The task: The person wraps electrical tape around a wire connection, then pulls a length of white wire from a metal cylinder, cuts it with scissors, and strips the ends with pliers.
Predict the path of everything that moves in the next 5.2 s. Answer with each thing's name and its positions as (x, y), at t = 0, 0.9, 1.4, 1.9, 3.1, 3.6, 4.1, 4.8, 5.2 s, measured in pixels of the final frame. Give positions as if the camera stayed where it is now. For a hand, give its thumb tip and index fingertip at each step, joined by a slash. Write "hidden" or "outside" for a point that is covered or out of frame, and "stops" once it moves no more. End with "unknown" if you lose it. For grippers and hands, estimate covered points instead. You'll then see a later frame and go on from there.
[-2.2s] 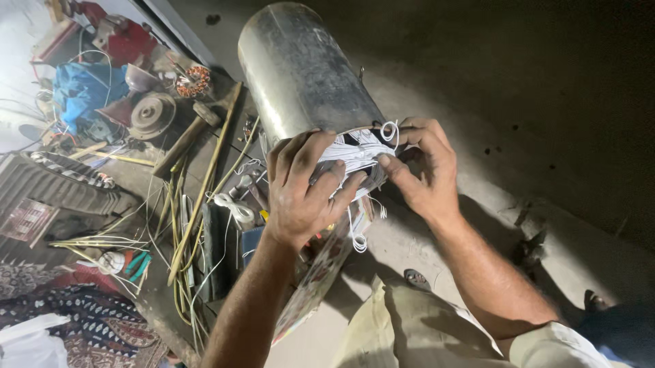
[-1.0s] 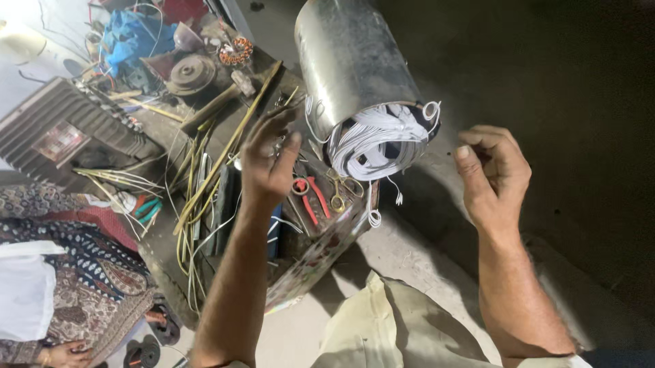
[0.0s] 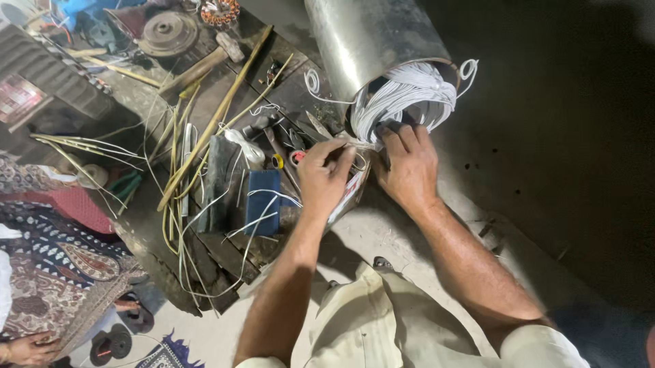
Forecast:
white lead wire: hidden hidden hidden hidden (408, 171) (407, 179) (406, 178) (389, 220) (399, 159)
left hand: (350, 149)/(345, 142) (358, 153)/(359, 144) (354, 147)/(353, 143) (350, 145)/(348, 147) (390, 163)/(392, 160) (398, 156)/(397, 154) (398, 149)/(399, 148) (406, 151)/(410, 151) (403, 186)/(409, 185)
right hand: (375, 155)/(385, 129) (380, 156)/(382, 131) (375, 155)/(383, 139) (375, 154)/(381, 140) (398, 184)/(411, 172) (411, 185)/(405, 178) (403, 200)/(404, 194) (426, 265)/(429, 259) (419, 207)/(424, 195)

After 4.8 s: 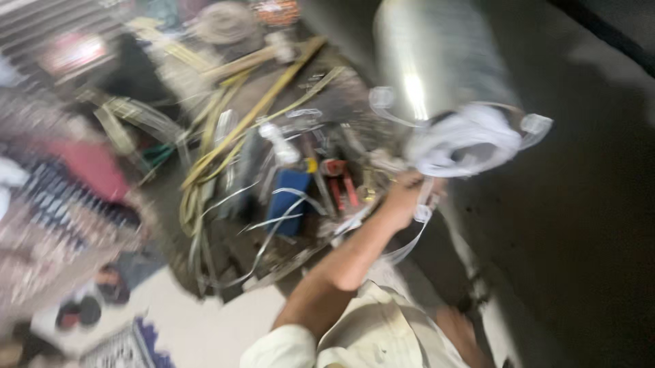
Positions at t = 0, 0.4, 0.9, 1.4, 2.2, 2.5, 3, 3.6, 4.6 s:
white lead wire: (407, 245) (431, 190) (425, 234) (438, 208) (443, 243) (435, 230) (442, 232) (451, 218) (458, 229)
left hand: (438, 182)/(442, 183) (428, 215)/(433, 215) (419, 270)/(419, 263) (415, 237)/(407, 229) (434, 204)/(435, 201) (428, 239)/(427, 234) (428, 265)/(425, 263) (432, 211)/(442, 192) (433, 231)/(444, 227)
right hand: (430, 297)/(434, 291) (440, 238)/(445, 228) (429, 169)/(427, 166) (441, 218)/(436, 207) (449, 300)/(441, 295) (481, 258)/(476, 250) (456, 198)/(463, 187) (438, 232)/(444, 230) (448, 262)/(450, 262)

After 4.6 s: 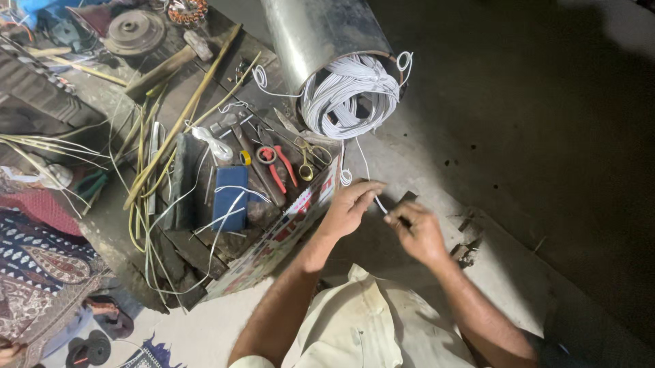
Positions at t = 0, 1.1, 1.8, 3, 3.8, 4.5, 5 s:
white lead wire: (370, 184) (365, 188) (412, 217) stops
white lead wire: (404, 62) (404, 62) (411, 95) (415, 143) (423, 155) (429, 151) (463, 141)
left hand: (372, 193)/(380, 186) (375, 235)/(379, 233) (372, 176)/(368, 163) (391, 93)/(399, 90) (440, 161)/(445, 161) (384, 167)/(378, 157) (378, 102)/(373, 95)
right hand: (389, 219)/(391, 218) (446, 144)/(441, 138) (424, 97)/(423, 87) (441, 192)/(444, 177) (391, 117)/(397, 100) (470, 191)/(464, 194) (493, 206)/(486, 199)

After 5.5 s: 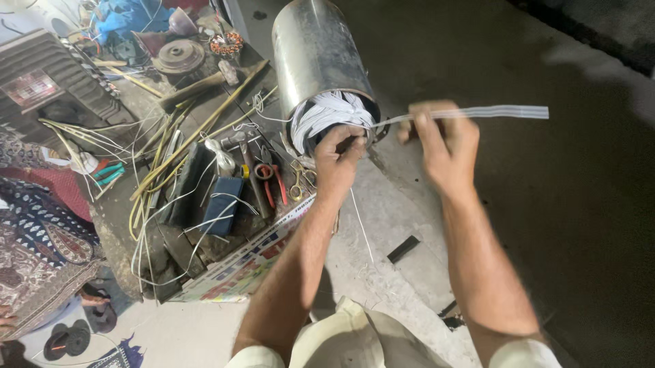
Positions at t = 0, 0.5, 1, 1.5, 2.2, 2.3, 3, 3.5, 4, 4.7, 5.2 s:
white lead wire: (450, 113) (405, 92) (351, 146) (350, 122) (353, 179) (350, 128) (363, 181) (365, 183) (360, 186) (364, 196) (366, 197)
left hand: (363, 142)/(361, 133) (366, 145)/(361, 131) (372, 170)/(368, 161) (377, 251)/(387, 242) (303, 128)/(315, 106) (319, 138)/(330, 115) (316, 137)/(328, 124) (317, 141)/(338, 124) (319, 140)/(335, 129) (315, 134)/(331, 121) (317, 134)/(331, 121)
right hand: (419, 117)/(414, 117) (371, 118)/(372, 123) (376, 152)/(384, 145) (356, 124)/(363, 118) (368, 134)/(368, 126) (370, 133)/(370, 127) (366, 134)/(366, 134) (364, 137)/(374, 124) (366, 143)/(379, 132) (379, 148)/(382, 144) (374, 140)/(379, 145)

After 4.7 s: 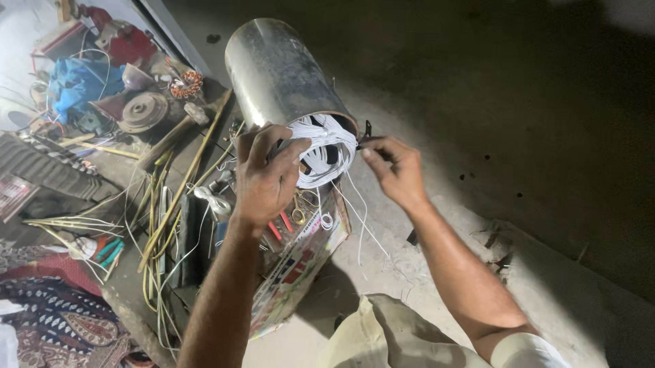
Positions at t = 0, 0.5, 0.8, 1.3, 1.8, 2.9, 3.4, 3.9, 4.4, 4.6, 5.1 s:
white lead wire: (363, 206) (356, 206) (358, 209) (393, 219) (381, 244) (384, 252) (399, 216) (423, 206) (409, 218) stops
left hand: (295, 161)/(307, 144) (297, 161)/(307, 145) (294, 161)/(301, 143) (341, 152)/(348, 164) (348, 149)/(354, 158) (455, 304)/(453, 309) (406, 290)/(405, 293) (357, 268)/(358, 278) (296, 251)/(292, 252) (286, 254)/(282, 256) (235, 193)/(229, 174)
right hand: (364, 153)/(366, 147) (356, 146)/(363, 149) (356, 154)/(360, 163) (364, 169)/(363, 177) (431, 293)/(424, 298) (353, 175)/(347, 179) (439, 214)/(420, 214) (493, 212)/(486, 206) (391, 200)/(397, 185) (372, 215)/(376, 206) (322, 258)/(327, 247)

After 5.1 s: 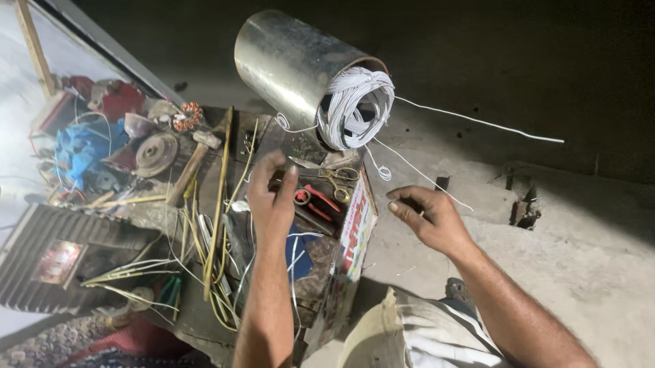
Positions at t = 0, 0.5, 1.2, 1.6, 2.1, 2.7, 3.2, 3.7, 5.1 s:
white lead wire: (283, 122) (283, 122) (283, 122) (283, 122) (282, 126) (321, 169) (308, 165) (323, 167) (337, 164)
left hand: (294, 169)/(281, 155) (297, 151)/(269, 123) (294, 150)/(273, 116) (295, 149)/(282, 115) (291, 148)/(274, 116) (327, 178)/(323, 174) (300, 170)/(300, 166) (308, 168)/(316, 174) (332, 152)/(338, 149)
right hand: (392, 208)/(391, 199) (378, 241)/(377, 233) (382, 237)/(380, 229) (389, 237)/(387, 231) (385, 245)/(383, 238) (362, 214)/(359, 204) (338, 204)/(336, 197) (331, 188)/(334, 173) (359, 156)/(363, 152)

